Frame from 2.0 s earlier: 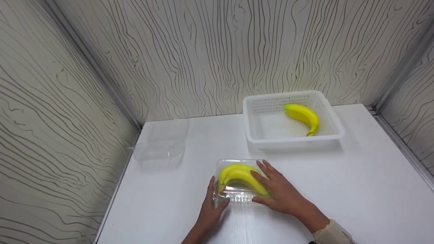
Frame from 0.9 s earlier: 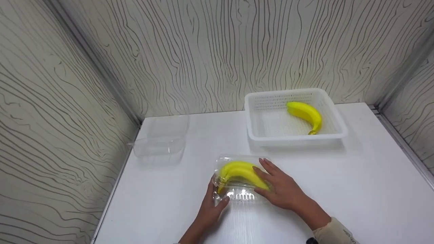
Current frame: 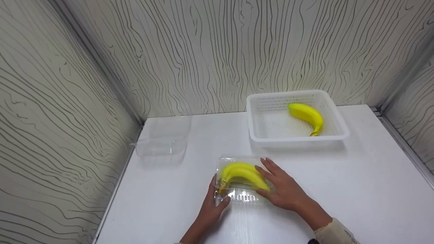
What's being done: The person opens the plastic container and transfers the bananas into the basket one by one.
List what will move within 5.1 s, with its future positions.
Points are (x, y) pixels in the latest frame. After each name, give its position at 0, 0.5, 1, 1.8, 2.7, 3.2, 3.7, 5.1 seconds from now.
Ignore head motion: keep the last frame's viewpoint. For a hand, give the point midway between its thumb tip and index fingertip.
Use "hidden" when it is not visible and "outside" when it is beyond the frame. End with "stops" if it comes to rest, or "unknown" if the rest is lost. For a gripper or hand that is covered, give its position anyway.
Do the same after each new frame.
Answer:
clear plastic clamshell container: (244, 180) (245, 181) (245, 181) (247, 177) (248, 171) stops
right hand: (261, 184) (263, 193) (271, 191) (275, 152) (276, 143) (280, 150) (262, 170) (250, 182)

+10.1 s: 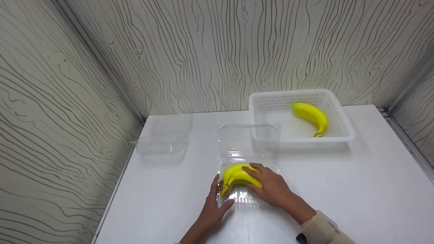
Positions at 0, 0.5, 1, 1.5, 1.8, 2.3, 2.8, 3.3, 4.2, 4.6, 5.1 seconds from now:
bunch of two yellow bananas: (248, 174) (247, 174) (248, 174) (248, 174) (248, 174) (248, 173) (248, 172) (247, 170) (251, 162) (257, 158) (268, 154)
right hand: (250, 182) (250, 182) (251, 182) (250, 182) (250, 182) (250, 182) (251, 181) (252, 177) (258, 170) (265, 167) (278, 163)

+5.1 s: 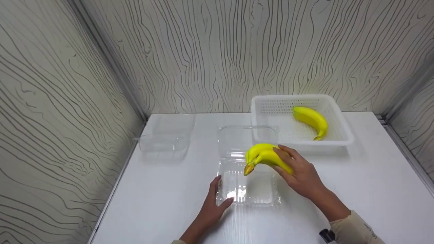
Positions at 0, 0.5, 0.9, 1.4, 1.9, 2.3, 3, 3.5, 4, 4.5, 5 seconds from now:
bunch of two yellow bananas: (269, 155) (284, 156) (297, 153) (304, 147) (308, 137) (306, 124) (296, 110) (289, 110) (288, 117) (288, 121) (284, 121)
right hand: (279, 164) (294, 167) (309, 163) (315, 157) (319, 148) (317, 134) (304, 117) (295, 115) (295, 120) (295, 124) (294, 127)

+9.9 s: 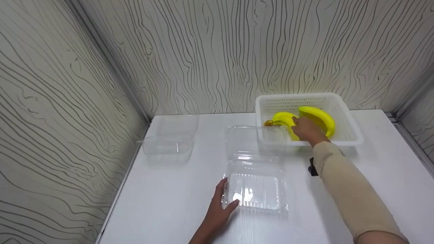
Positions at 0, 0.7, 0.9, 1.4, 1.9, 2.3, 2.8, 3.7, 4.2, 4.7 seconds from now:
clear plastic clamshell container: (255, 174) (255, 173) (255, 174) (254, 174) (254, 174) (254, 174) (253, 174) (244, 173) (234, 170) (231, 170)
left hand: (238, 194) (237, 193) (237, 193) (238, 194) (238, 194) (238, 194) (237, 194) (229, 193) (223, 194) (217, 190)
right hand: (298, 129) (297, 123) (300, 115) (305, 138) (290, 186) (283, 196) (281, 196) (271, 190) (264, 188) (258, 186)

